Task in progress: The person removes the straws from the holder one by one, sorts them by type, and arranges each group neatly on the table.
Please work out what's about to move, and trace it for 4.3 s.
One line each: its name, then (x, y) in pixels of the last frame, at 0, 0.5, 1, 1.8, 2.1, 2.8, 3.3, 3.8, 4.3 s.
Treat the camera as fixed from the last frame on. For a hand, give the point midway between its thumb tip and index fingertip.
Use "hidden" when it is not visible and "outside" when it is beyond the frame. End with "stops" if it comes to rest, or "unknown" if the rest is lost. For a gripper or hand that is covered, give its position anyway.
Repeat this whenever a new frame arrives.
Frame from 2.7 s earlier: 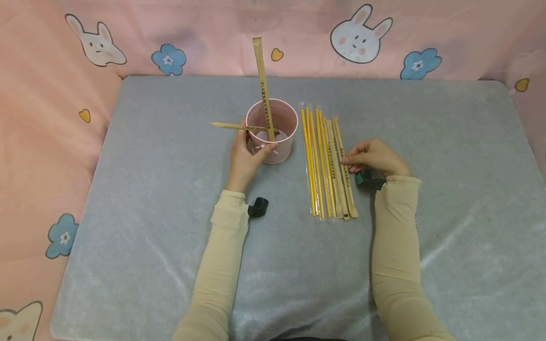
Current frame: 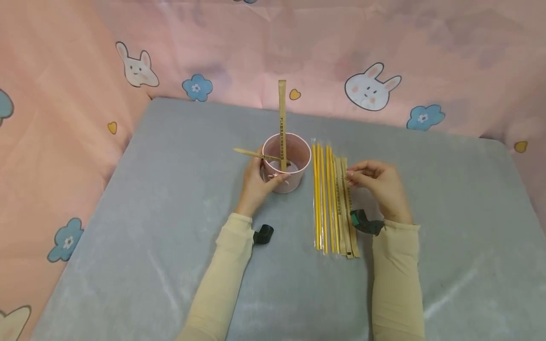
brown paper-wrapped straw: (283, 128) (283, 128) (283, 128) (283, 128) (283, 128) (283, 128) (283, 128) (268, 135) (266, 134)
right hand: (354, 173) (351, 173) (352, 173) (350, 175) (337, 173) (322, 149) (293, 142) (283, 148) (282, 147)

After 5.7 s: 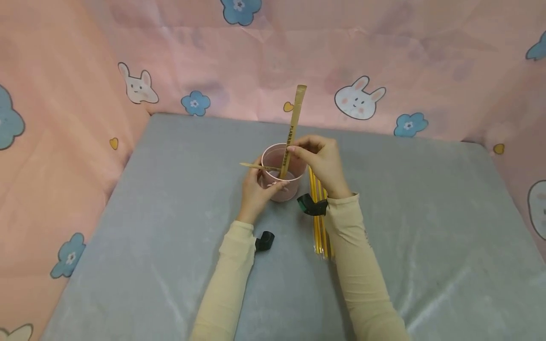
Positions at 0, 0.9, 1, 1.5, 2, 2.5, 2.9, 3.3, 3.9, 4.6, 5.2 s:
brown paper-wrapped straw: (292, 132) (334, 129) (340, 128) (363, 130) (374, 133) (381, 145) (385, 151) (381, 160) (371, 173) (362, 188) (357, 200)
right hand: (297, 148) (331, 144) (335, 143) (357, 140) (367, 146) (377, 157) (384, 163) (385, 168) (377, 175) (368, 186) (364, 194)

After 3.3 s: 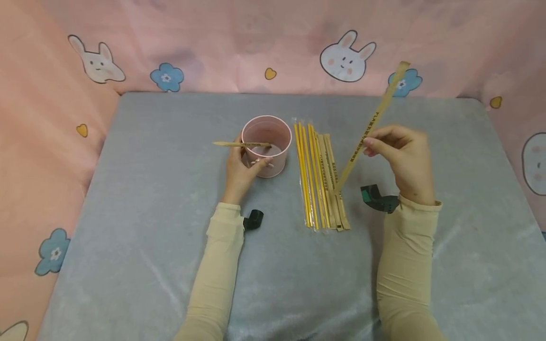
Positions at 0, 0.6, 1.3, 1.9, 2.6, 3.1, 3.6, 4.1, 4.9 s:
brown paper-wrapped straw: (369, 131) (360, 144) (351, 161) (347, 172) (344, 179) stops
right hand: (373, 139) (366, 147) (357, 158) (354, 166) (349, 173) stops

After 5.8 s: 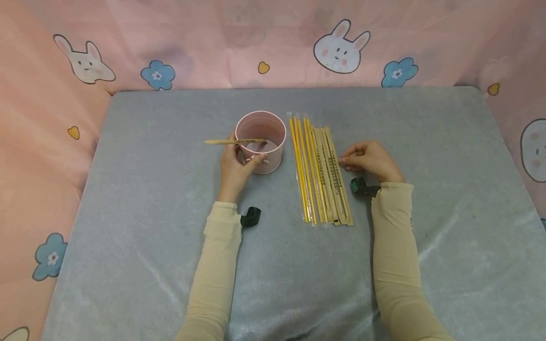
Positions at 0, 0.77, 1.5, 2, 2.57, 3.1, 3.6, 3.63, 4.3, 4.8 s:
brown paper-wrapped straw: (238, 141) (238, 141) (238, 141) (238, 142) (236, 139) (236, 140) (237, 141) (238, 141) (255, 134) (286, 124)
right hand: (348, 161) (345, 152) (278, 144) (251, 145) (246, 144) (247, 142) (247, 145) (247, 145) (263, 136) (294, 126)

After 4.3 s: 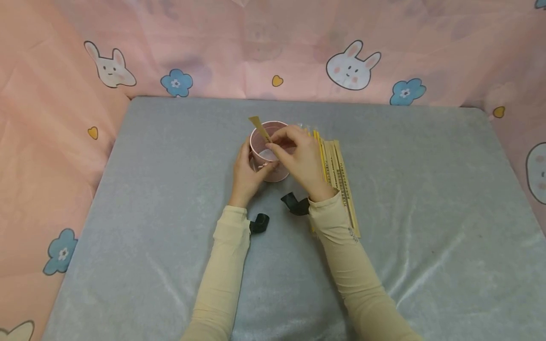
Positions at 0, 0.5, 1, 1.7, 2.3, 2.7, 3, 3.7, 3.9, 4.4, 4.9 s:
brown paper-wrapped straw: (270, 142) (301, 133) (324, 127) (367, 120) (378, 130) (366, 149) (359, 165) (355, 179) (354, 181) (353, 187) (353, 187)
right hand: (278, 144) (309, 135) (334, 127) (380, 119) (390, 122) (375, 137) (365, 150) (360, 163) (358, 165) (356, 171) (357, 172)

